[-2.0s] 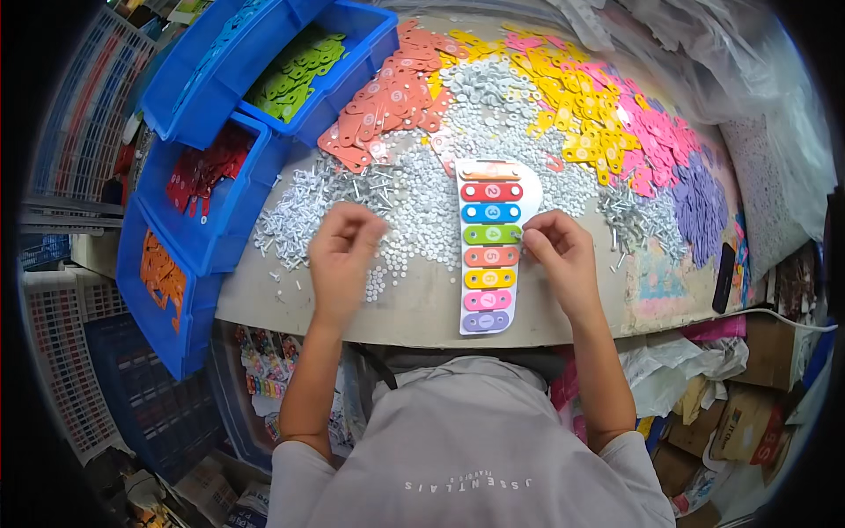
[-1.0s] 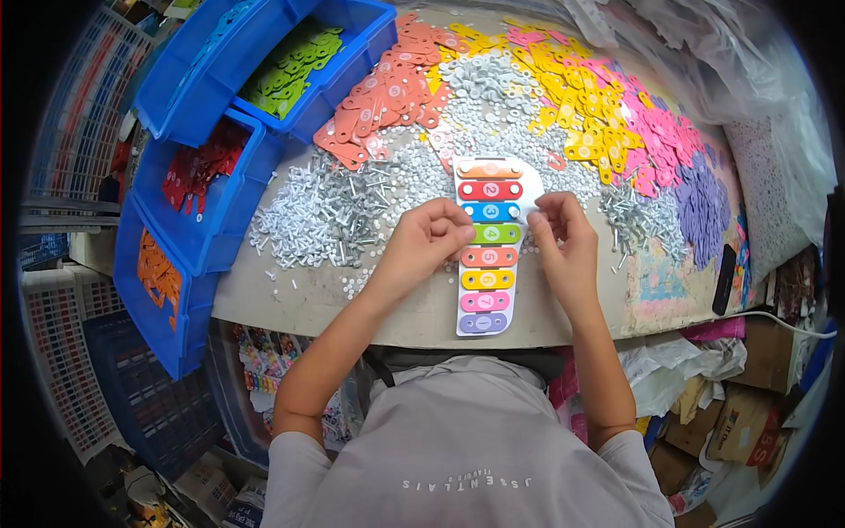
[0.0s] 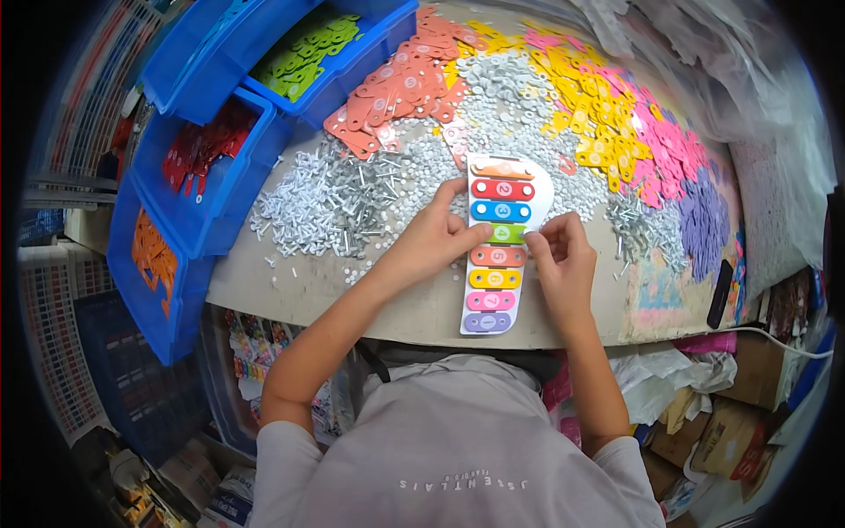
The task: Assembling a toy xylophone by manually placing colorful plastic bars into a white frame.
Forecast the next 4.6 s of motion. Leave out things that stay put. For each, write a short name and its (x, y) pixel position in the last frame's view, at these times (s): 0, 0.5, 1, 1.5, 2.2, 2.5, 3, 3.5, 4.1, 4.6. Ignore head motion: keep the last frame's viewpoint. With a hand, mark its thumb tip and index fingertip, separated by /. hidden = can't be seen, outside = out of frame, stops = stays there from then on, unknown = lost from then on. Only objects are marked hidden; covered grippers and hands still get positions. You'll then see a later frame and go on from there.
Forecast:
left hand: (484, 231)/(466, 188) (499, 233)/(483, 176) (494, 228)/(478, 182) (357, 208)/(349, 208) (439, 250)/(437, 243) (478, 258)/(483, 254) (491, 256)/(470, 221) (505, 250)/(494, 214) (334, 208)/(330, 203) (333, 202)/(334, 198)
right hand: (531, 236)/(542, 239) (527, 230)/(522, 236) (548, 226)/(541, 226) (679, 260)/(685, 253) (643, 250)/(643, 246) (540, 257)/(538, 259) (525, 250)/(530, 260) (522, 249)/(524, 270) (674, 261)/(679, 259) (675, 263)/(678, 263)

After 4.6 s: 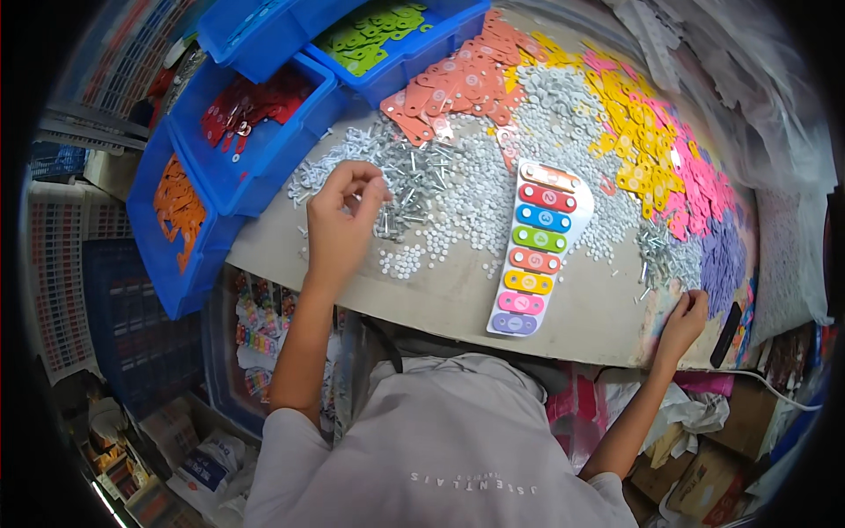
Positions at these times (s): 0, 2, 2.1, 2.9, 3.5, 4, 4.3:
left hand: (377, 181)/(378, 178) (513, 280)/(504, 225) (511, 280)/(503, 226) (451, 258)/(459, 250) (510, 274)/(490, 224) (519, 275)/(510, 218) (426, 223)/(422, 214)
right hand: (688, 295)/(690, 295) (533, 278)/(537, 274) (533, 278)/(537, 275) (680, 308)/(692, 303) (642, 301)/(639, 300) (546, 296)/(547, 297) (577, 300)/(577, 301)

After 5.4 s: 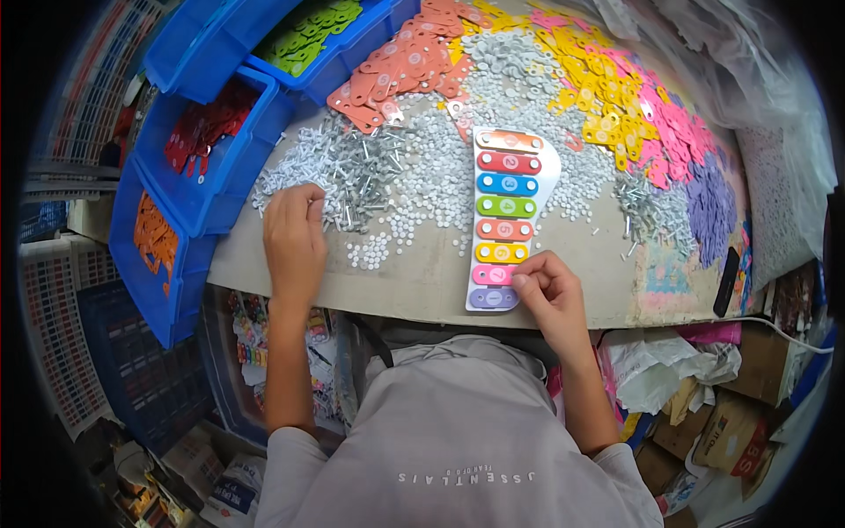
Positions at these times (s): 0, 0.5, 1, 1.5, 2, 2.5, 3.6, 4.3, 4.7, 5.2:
left hand: (322, 205)/(321, 199) (478, 283)/(483, 275) (496, 276)/(485, 247) (488, 273)/(482, 239) (320, 226)/(317, 223) (348, 237)/(343, 233) (427, 275)/(425, 272) (456, 295)/(461, 284) (477, 301)/(482, 294) (487, 297)/(467, 256)
right hand: (516, 276)/(520, 276) (512, 274)/(520, 280) (516, 273)/(516, 283) (520, 272)/(516, 280) (673, 243)/(683, 233) (675, 238)/(678, 239) (738, 269)/(733, 268) (663, 245)/(662, 236) (528, 299)/(535, 298) (517, 298)/(528, 292)

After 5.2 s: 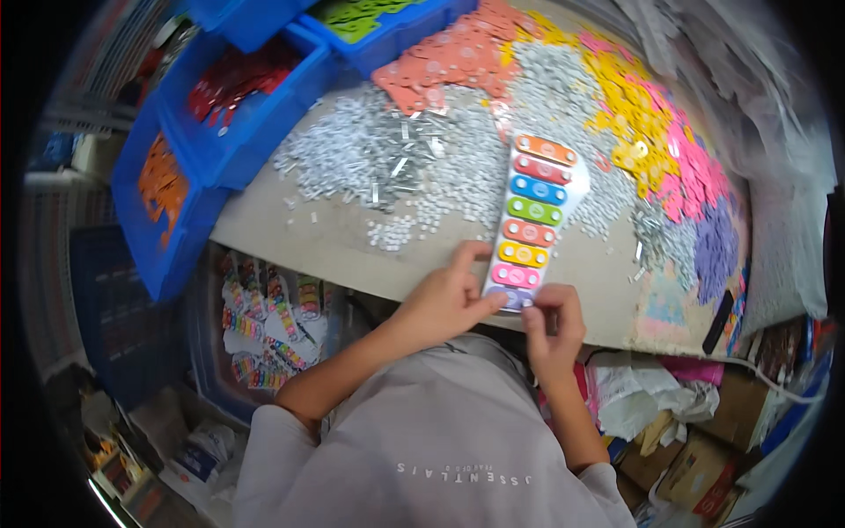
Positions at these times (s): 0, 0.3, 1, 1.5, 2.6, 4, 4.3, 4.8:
toy xylophone with rainbow bars: (532, 223) (544, 220) (322, 280) (300, 410) hidden hidden hidden hidden
empty white xylophone frame: hidden hidden hidden hidden hidden (482, 201) (517, 221) (542, 226)
left hand: (499, 298)/(485, 254) (514, 293)/(503, 248) (374, 325)/(303, 275) (291, 391)/(303, 390) (458, 283)/(468, 276) (483, 233)/(474, 201) (508, 237)/(493, 195) (520, 224)/(507, 161)
right hand: (527, 304)/(540, 299) (533, 292)/(537, 289) (420, 367)/(411, 354) (498, 257)/(500, 262) (639, 131)/(649, 121) (518, 302)/(518, 263) (637, 270)/(640, 268) (644, 278)/(646, 288)

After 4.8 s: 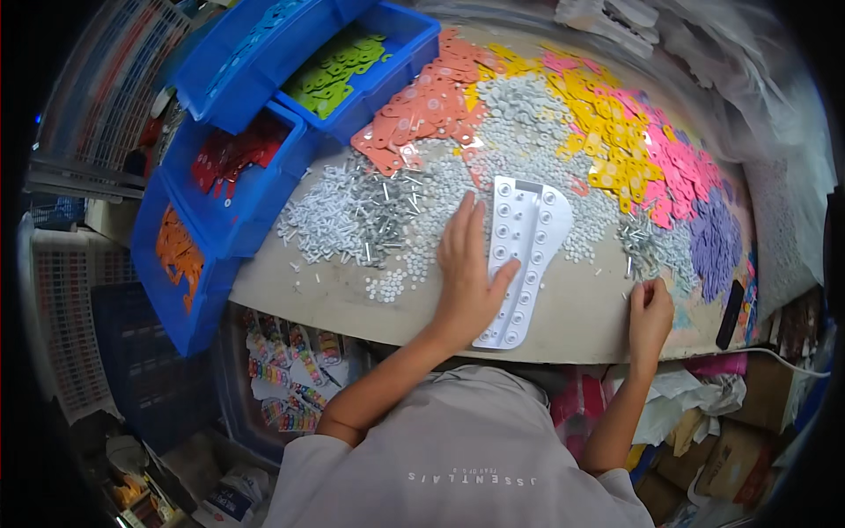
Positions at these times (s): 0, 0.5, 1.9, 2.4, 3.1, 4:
left hand: (502, 260)/(478, 205) (415, 198)/(416, 188) (525, 214)/(520, 204) (407, 175)/(404, 170) (406, 181)/(404, 175) (406, 175)/(408, 168)
right hand: (642, 286)/(645, 295) (592, 251)/(594, 246) (629, 268)/(636, 275) (630, 268)/(634, 271) (539, 238)/(537, 227) (642, 271)/(646, 275)

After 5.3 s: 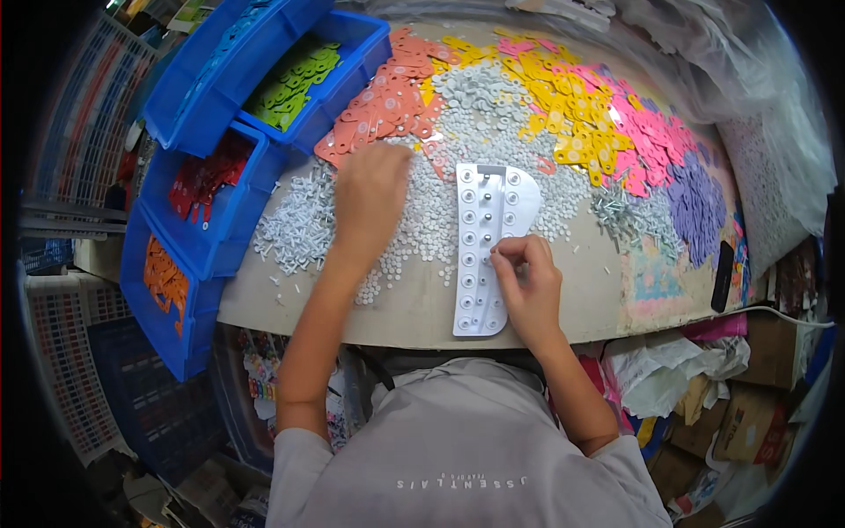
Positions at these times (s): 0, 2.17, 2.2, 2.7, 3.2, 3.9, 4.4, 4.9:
small silver metal pin: hidden (546, 260) (542, 261) (540, 262) (526, 264) (497, 300) (483, 300) (483, 297)
left hand: (408, 172)/(407, 164) (401, 169)/(394, 165) (398, 168)/(392, 164) (390, 180)/(389, 172) (97, 150)/(107, 146) (378, 209)/(379, 204) stops
right hand: (498, 258)/(504, 253) (559, 266)/(564, 259) (554, 268)/(559, 261) (549, 268)/(551, 262) (537, 270)/(539, 263) (506, 304)/(508, 296) (486, 321)/(490, 301) (491, 336)/(494, 301)

